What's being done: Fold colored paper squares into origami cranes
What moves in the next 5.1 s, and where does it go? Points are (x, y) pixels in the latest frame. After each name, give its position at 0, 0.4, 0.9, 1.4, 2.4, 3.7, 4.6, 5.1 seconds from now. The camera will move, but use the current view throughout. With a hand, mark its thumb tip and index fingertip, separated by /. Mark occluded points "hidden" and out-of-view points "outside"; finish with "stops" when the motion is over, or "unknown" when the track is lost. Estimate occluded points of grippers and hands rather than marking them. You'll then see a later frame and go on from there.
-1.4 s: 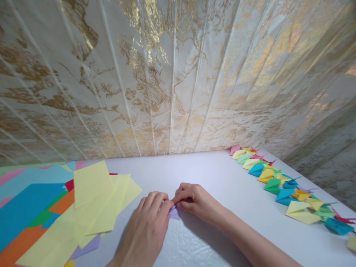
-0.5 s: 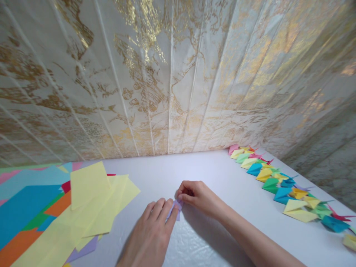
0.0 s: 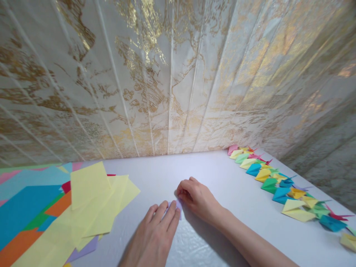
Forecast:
purple origami paper crane: (177, 208) (176, 208) (175, 208) (175, 210) (194, 243) (172, 217) stops
left hand: (167, 227)/(178, 211) (171, 230)/(178, 210) (169, 237)/(174, 220) (169, 237)/(173, 220) (171, 230)/(184, 218) (170, 216)/(172, 219) (168, 206)/(172, 212) (169, 203)/(171, 211)
right hand: (184, 194)/(178, 196) (179, 196)/(176, 180) (185, 188)/(177, 176) (179, 195)/(172, 180) (179, 194)/(174, 193) (178, 209)/(177, 212) (172, 214)/(174, 208) (170, 212)/(173, 208)

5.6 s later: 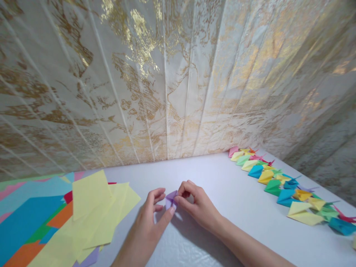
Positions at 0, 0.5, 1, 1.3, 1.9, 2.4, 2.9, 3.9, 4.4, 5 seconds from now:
purple origami paper crane: (171, 201) (167, 208) (169, 213) (171, 211) (170, 206) (167, 211) (166, 210) (168, 215) (172, 205) (170, 207)
left hand: (170, 205)/(167, 194) (167, 207)/(162, 191) (170, 214)/(166, 193) (167, 210)/(162, 193) (166, 205)/(164, 198) (168, 204)/(169, 204) (168, 205)/(167, 206) (168, 212)/(170, 208) (156, 227)/(170, 206) (156, 237)/(166, 217)
right hand: (175, 199)/(179, 205) (175, 208)/(174, 208) (176, 208)/(169, 213) (175, 211)/(169, 214) (173, 210)/(167, 205) (172, 204)/(171, 206) (171, 207)/(168, 205) (173, 205)/(176, 208) (183, 197)/(173, 196) (192, 215)/(181, 204)

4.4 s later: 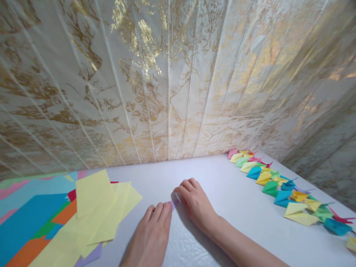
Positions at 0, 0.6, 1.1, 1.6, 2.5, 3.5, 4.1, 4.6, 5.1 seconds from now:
purple origami paper crane: (172, 205) (170, 206) (166, 207) (166, 207) (169, 210) (165, 199) (167, 205) stops
left hand: (157, 226)/(170, 206) (157, 235)/(166, 216) (158, 236)/(167, 217) (151, 219)/(160, 207) (161, 208)/(165, 209) (161, 200)/(159, 206) (169, 206)/(168, 211) (169, 208)/(164, 219) (168, 207)/(164, 217)
right hand: (183, 197)/(173, 195) (192, 215)/(181, 203) (179, 223)/(168, 204) (186, 213)/(176, 198) (176, 204)/(174, 206) (171, 199)/(174, 204) (169, 204)/(170, 202) (168, 204)/(172, 205) (170, 203)/(173, 207)

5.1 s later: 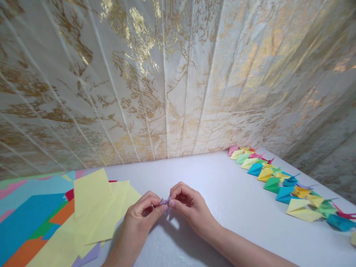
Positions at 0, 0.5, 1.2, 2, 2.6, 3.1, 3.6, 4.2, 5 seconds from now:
purple origami paper crane: (166, 205) (165, 207) (164, 201) (170, 203) (169, 208) (170, 210) (171, 207) (174, 214) (171, 202)
left hand: (167, 205)/(163, 215) (167, 203)/(162, 216) (167, 204)/(161, 216) (168, 205)/(166, 207) (166, 202)/(164, 211) (166, 202)/(163, 212) (168, 205)/(165, 218) (171, 211)/(167, 223) (172, 209)/(165, 221)
right hand: (168, 201)/(172, 205) (166, 203)/(171, 205) (168, 203)/(170, 207) (165, 204)/(172, 210) (164, 206)/(171, 214) (165, 205)/(172, 214) (168, 201)/(175, 209) (170, 200)/(174, 205) (170, 198)/(173, 203)

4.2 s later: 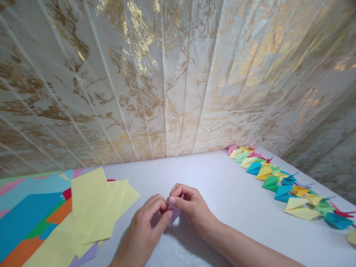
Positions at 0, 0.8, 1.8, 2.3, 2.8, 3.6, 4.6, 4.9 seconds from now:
purple origami paper crane: (173, 213) (170, 201) (169, 207) (168, 205) (170, 205) (172, 202) (165, 204) (166, 203)
left hand: (170, 210)/(166, 222) (171, 208)/(163, 220) (165, 202)/(164, 209) (165, 203)/(161, 214) (167, 200)/(163, 212) (167, 204)/(165, 212) (161, 195)/(157, 208) (163, 197)/(157, 210)
right hand: (168, 199)/(173, 204) (169, 197)/(172, 202) (166, 201)/(167, 206) (167, 203)/(162, 208) (167, 202)/(162, 205) (166, 202)/(168, 209) (171, 199)/(168, 201) (167, 202)/(171, 204)

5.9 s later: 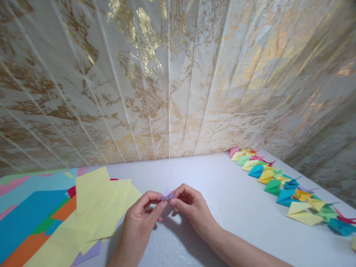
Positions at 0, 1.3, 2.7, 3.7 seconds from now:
purple origami paper crane: (167, 197) (169, 210) (170, 208) outside
left hand: (167, 201)/(165, 203) (175, 211)/(168, 222) (169, 212)/(166, 219) (174, 213)/(172, 218)
right hand: (169, 202)/(175, 202) (169, 202)/(176, 212) (171, 206)/(172, 202) outside

